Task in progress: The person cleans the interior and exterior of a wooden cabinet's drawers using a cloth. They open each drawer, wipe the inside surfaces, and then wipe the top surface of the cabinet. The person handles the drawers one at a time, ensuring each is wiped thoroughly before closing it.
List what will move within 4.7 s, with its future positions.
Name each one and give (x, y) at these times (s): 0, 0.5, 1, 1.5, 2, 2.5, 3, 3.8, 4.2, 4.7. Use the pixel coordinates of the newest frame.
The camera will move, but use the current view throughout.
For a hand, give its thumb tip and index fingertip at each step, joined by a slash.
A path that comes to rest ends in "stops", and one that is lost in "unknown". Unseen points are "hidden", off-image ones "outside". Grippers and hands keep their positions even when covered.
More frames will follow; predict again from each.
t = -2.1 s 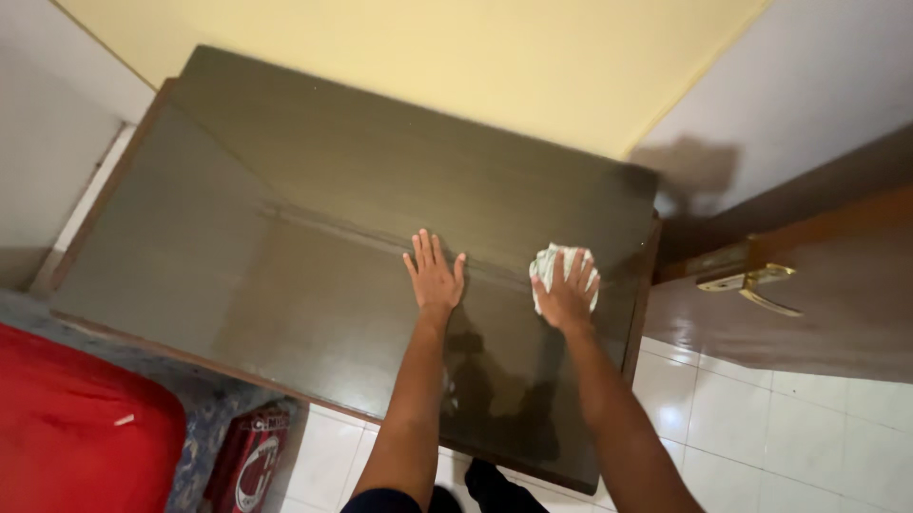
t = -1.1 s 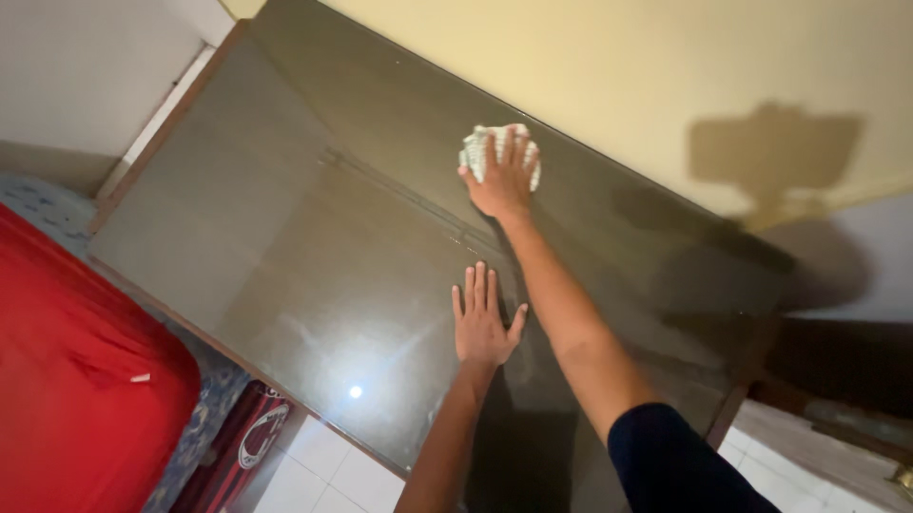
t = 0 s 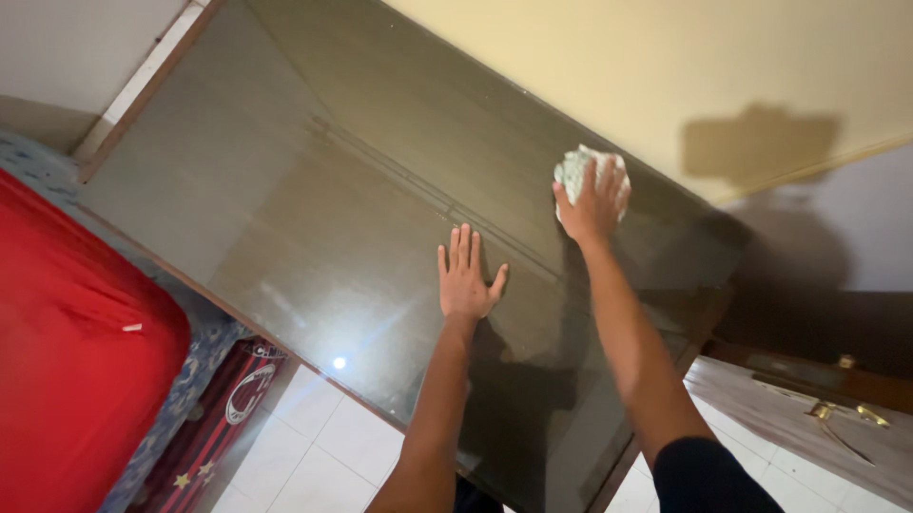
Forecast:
white and green patterned cloth: (592, 185) (587, 201) (580, 334) (601, 261) (333, 120) (313, 56) (330, 16) (295, 94) (309, 16) (279, 66)
left hand: (505, 267)/(473, 230) (508, 268)/(475, 232) (504, 274)/(472, 237) (483, 263)/(477, 234) (351, 167)/(338, 117) (348, 77)/(341, 46) (359, 34)/(358, 9) (321, 109)/(319, 82) (336, 29)/(332, 4) (307, 82)/(304, 58)
right hand: (558, 190)/(596, 161) (549, 198)/(595, 178) (550, 342)/(582, 308) (580, 231)/(627, 240) (370, 117)/(394, 111) (387, 124)/(427, 112) (385, 129)/(424, 115) (336, 139)/(365, 116) (343, 151)/(372, 130) (351, 144)/(379, 126)

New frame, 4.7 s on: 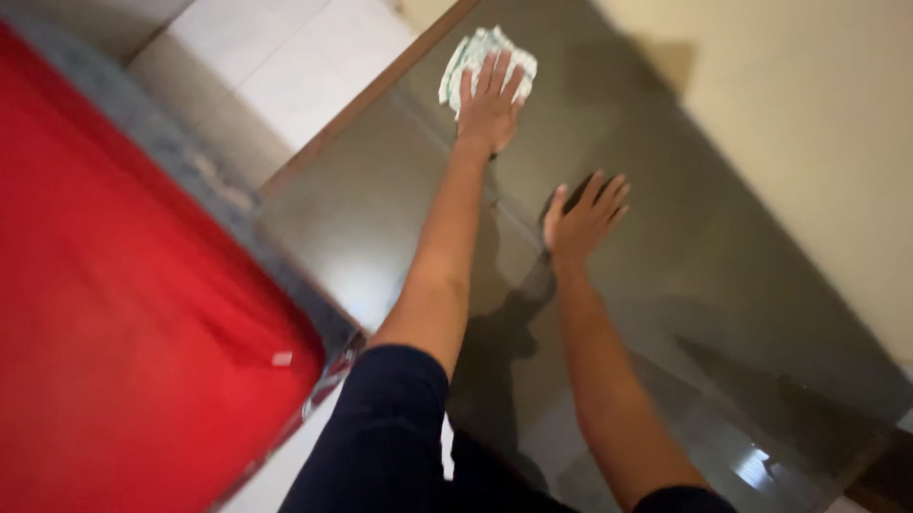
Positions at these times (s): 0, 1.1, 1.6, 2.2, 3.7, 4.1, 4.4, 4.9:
white and green patterned cloth: (486, 71) (384, 367) (482, 372) (597, 465) (554, 312) (564, 283) (571, 255) (574, 120)
left hand: (519, 99)/(518, 65) (430, 380)/(409, 348) (455, 419)/(414, 383) (461, 372)/(420, 333) (468, 269)/(433, 227) (459, 178)/(445, 139) (476, 155)/(465, 110) (483, 153)/(470, 106)
right hand: (562, 188)/(600, 173) (436, 396)/(442, 360) (461, 392)/(484, 351) (570, 454)/(613, 436) (519, 304)/(569, 286) (535, 262)/(590, 267) (542, 227)/(596, 239) (539, 98)/(599, 98)

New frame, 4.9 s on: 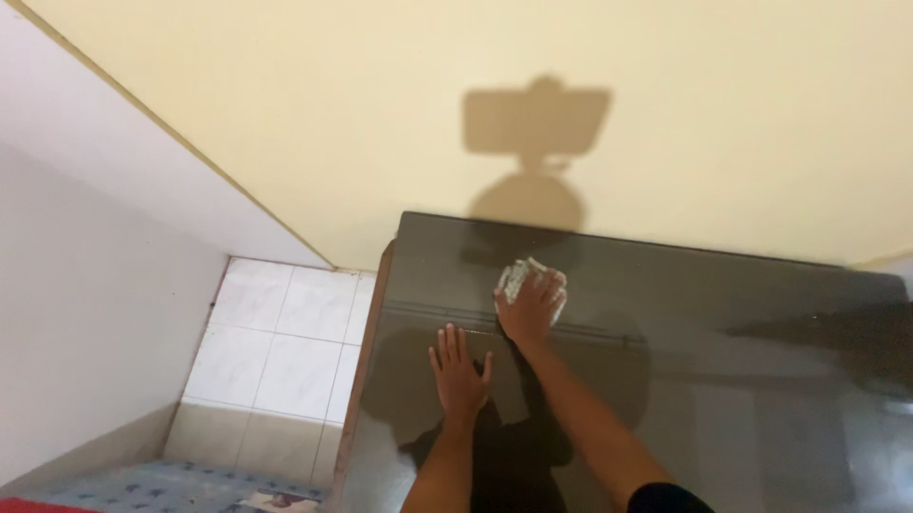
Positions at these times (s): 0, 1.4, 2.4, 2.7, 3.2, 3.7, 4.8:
white and green patterned cloth: (531, 291) (563, 302) (471, 299) (507, 304) (561, 385) (598, 444) (644, 408)
left hand: (488, 354)/(458, 329) (487, 366)/(456, 339) (496, 372)/(460, 342) (491, 373)/(462, 346) (493, 380)/(458, 347) (516, 398)/(506, 371) (575, 404)/(561, 376)
right hand: (498, 292)/(536, 268) (535, 290)/(577, 281) (451, 311)/(471, 277) (500, 328)/(500, 289) (532, 386)/(566, 365) (565, 449)/(601, 422) (609, 405)/(652, 386)

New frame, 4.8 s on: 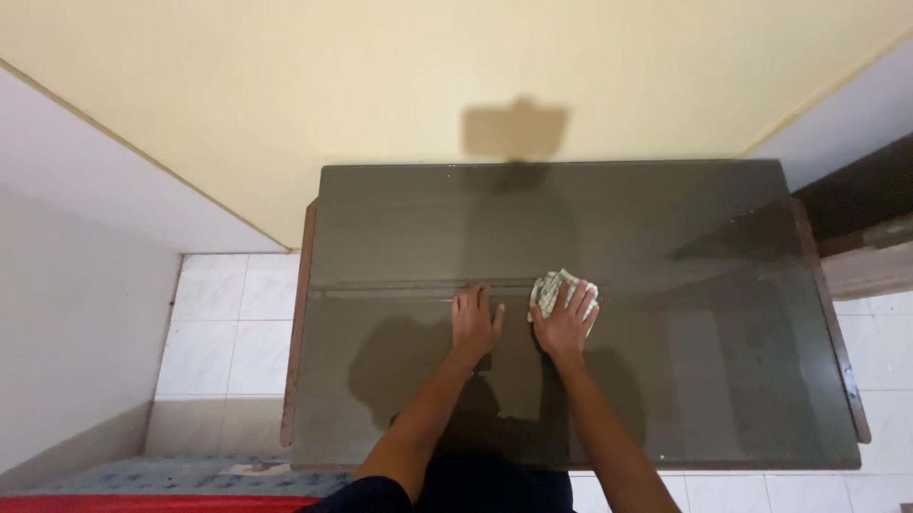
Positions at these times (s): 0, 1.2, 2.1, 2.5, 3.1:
white and green patterned cloth: (564, 302) (576, 272) (621, 380) (656, 357) (712, 295)
left hand: (501, 308)/(486, 286) (513, 289)/(487, 265) (509, 317)/(505, 307) (581, 318)/(546, 285) (640, 240)/(608, 223)
right hand: (533, 305)/(568, 282) (545, 278)/(581, 256) (582, 378)/(628, 354) (622, 355)/(662, 332) (679, 302)/(716, 276)

